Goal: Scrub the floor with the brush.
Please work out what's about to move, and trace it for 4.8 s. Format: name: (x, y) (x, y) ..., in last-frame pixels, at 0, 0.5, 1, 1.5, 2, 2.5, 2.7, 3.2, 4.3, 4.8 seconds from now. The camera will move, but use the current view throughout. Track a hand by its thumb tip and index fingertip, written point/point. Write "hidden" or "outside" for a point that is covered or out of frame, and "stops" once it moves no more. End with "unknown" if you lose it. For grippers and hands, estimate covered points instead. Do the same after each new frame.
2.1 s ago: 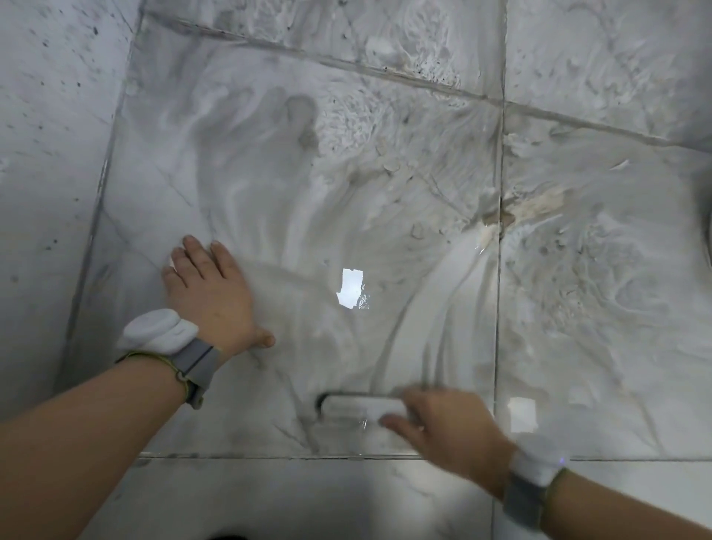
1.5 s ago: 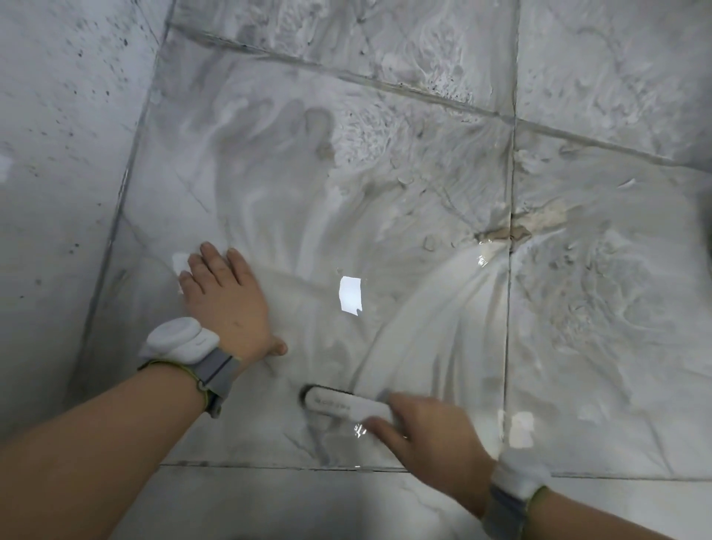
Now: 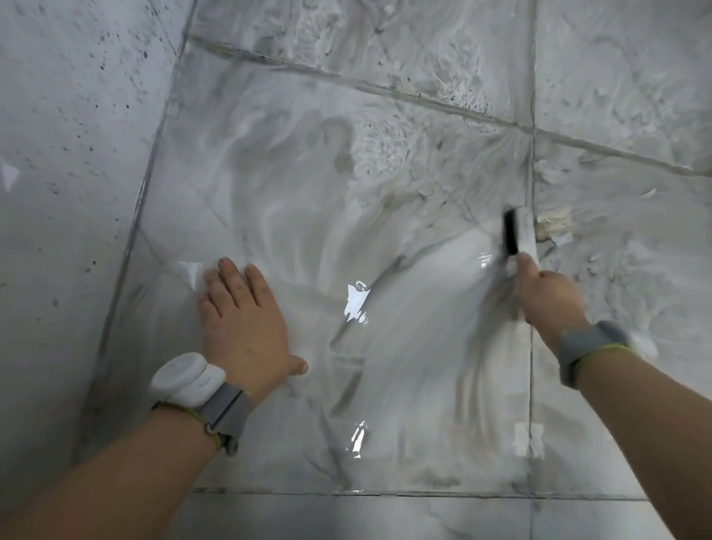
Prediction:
white scrub brush with black bristles: (522, 243) (487, 235) (380, 301) (334, 338) (281, 261) (402, 233) (254, 247) (468, 226) (403, 157) (374, 130)
left hand: (312, 356)/(244, 261) (316, 332)/(245, 261) (259, 328)/(245, 263) (256, 320)/(244, 262) (251, 318)/(228, 256) (250, 320)/(235, 260) (257, 317)/(241, 270) (250, 331)/(235, 283) (234, 350)/(230, 290) (244, 353)/(233, 295)
right hand: (517, 253)/(522, 293) (491, 243)/(503, 276) (408, 309)/(436, 320) (357, 347)/(386, 342) (288, 277)/(318, 295) (397, 262)/(399, 294) (263, 264)/(291, 288) (465, 249)/(460, 274) (397, 179)/(419, 215) (380, 146)/(399, 177)

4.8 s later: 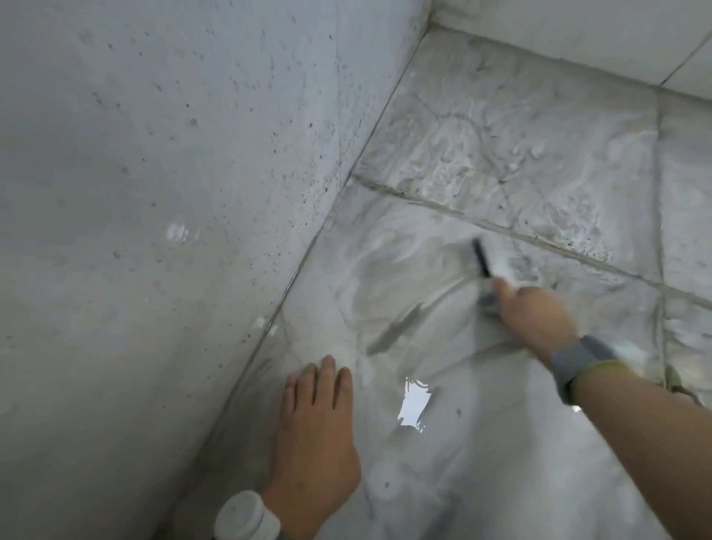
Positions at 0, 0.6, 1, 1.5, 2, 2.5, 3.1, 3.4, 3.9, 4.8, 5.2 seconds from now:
white scrub brush with black bristles: (493, 265) (396, 302) (436, 289) (475, 311) (522, 302) (523, 320) (583, 358) (622, 403) (650, 490) outside (650, 421)
left hand: (339, 453)/(337, 387) (330, 491)/(332, 402) (341, 497)/(333, 410) (337, 487)/(328, 420) (352, 431)/(345, 359) (378, 412)/(361, 377) (436, 436)/(420, 389) (428, 434)/(418, 387) (427, 431)/(419, 384) (440, 426)/(433, 367) (418, 416)/(425, 370)
right hand: (498, 280)/(511, 308) (409, 314)/(444, 328) (456, 297)/(481, 323) (488, 323)/(511, 353) (529, 322)/(550, 354) (534, 336)/(548, 369) (580, 377)/(577, 416) (632, 427)/(633, 474) (659, 528)/outside outside (651, 440)/(668, 510)

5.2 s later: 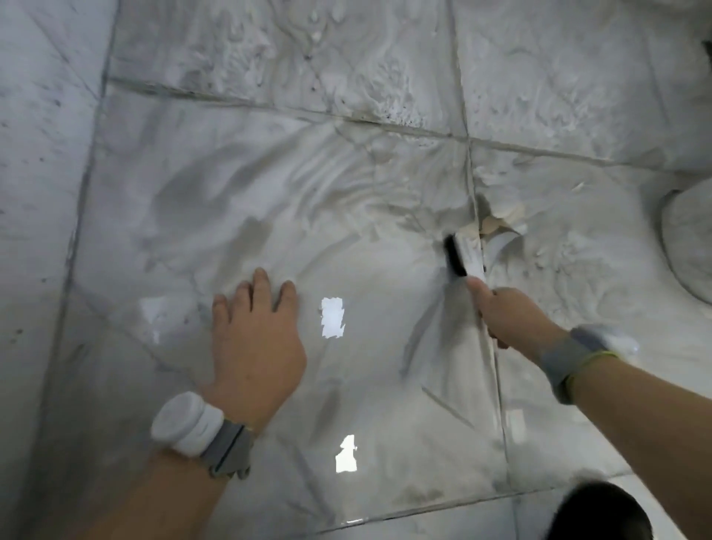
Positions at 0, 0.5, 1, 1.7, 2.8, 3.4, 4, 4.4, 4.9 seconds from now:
white scrub brush with black bristles: (467, 259) (501, 291) (321, 384) (297, 303) (263, 169) (257, 99) (226, 100) (175, 319) (148, 451)
left hand: (281, 334)/(280, 288) (297, 339)/(287, 281) (151, 359)/(133, 296) (155, 342)/(139, 307) (152, 421)/(141, 385) (137, 448)/(130, 394) (129, 509)/(112, 468) outside/(116, 513) outside
right hand: (468, 274)/(486, 320) (528, 304)/(571, 312) (346, 368)/(349, 340) (316, 295)/(335, 279) (283, 177)/(320, 186) (272, 114)/(306, 137) (240, 125)/(282, 154) (207, 317)/(250, 302) (176, 444)/(212, 401)

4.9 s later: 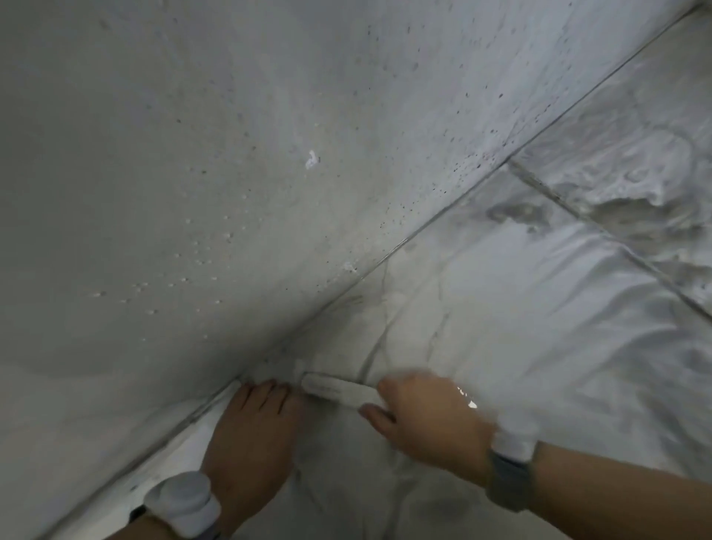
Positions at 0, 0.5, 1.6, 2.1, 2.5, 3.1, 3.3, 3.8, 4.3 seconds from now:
white scrub brush with black bristles: (345, 392) (406, 308) (556, 187) (579, 215) (702, 245) (596, 324) outside outside outside
left hand: (272, 445)/(280, 420) (267, 439)/(281, 419) (439, 402)/(439, 345) (435, 391)/(443, 345) (521, 408)/(524, 341) (535, 412)/(527, 345) (530, 417)/(529, 345) (529, 416)/(528, 345) (536, 416)/(528, 348)
right hand: (362, 407)/(394, 404) (424, 320)/(457, 345) (555, 208)/(567, 240) (578, 242)/(584, 274) (697, 262)/(682, 298) (626, 341)/(624, 363) outside outside outside

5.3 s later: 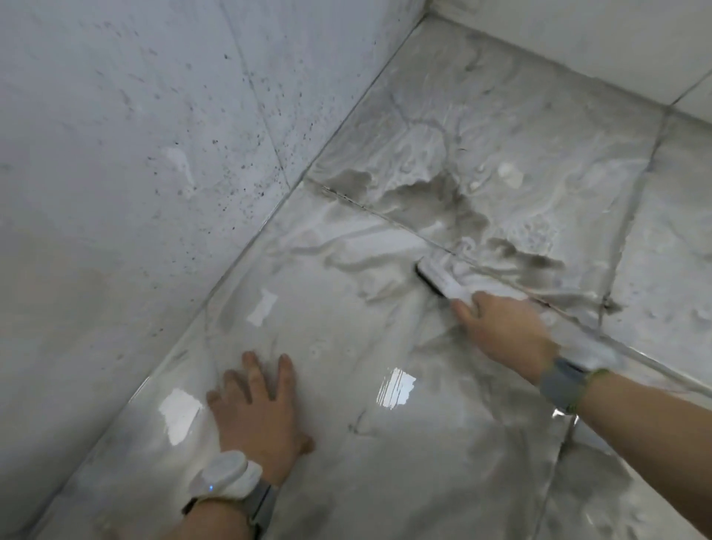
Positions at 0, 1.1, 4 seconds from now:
white scrub brush with black bristles: (445, 284) (402, 236) (333, 213)
left hand: (318, 431)/(277, 351) (316, 429)/(272, 351) (304, 412)/(275, 353)
right hand: (455, 303)/(481, 322) (442, 255)/(438, 252) (370, 236)/(378, 242)

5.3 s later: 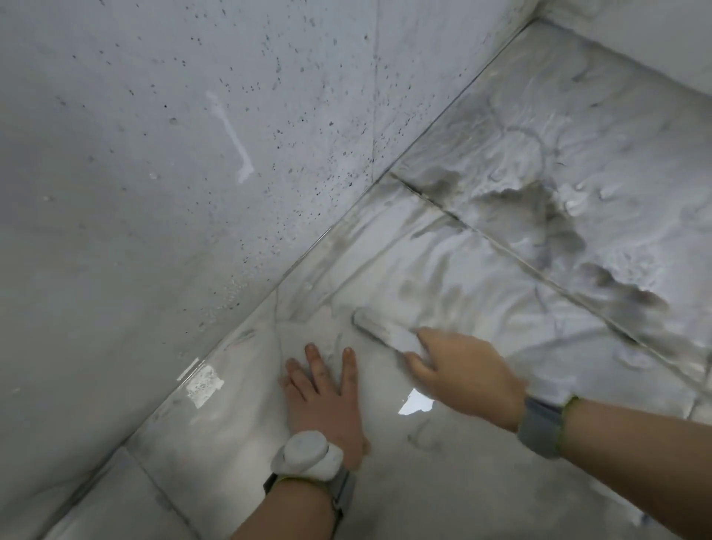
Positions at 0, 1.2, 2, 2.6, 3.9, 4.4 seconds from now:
white scrub brush with black bristles: (393, 335) (577, 364) (607, 361) (533, 355) (585, 428) (614, 393)
left hand: (371, 431)/(340, 344) (379, 433)/(344, 344) (454, 456)/(423, 346) (440, 459)/(420, 348) stops
right hand: (406, 350)/(423, 343) (586, 392)/(603, 415) (616, 392)/(634, 413) (553, 372)/(577, 382) (609, 456)/(618, 460) (629, 424)/(646, 435)

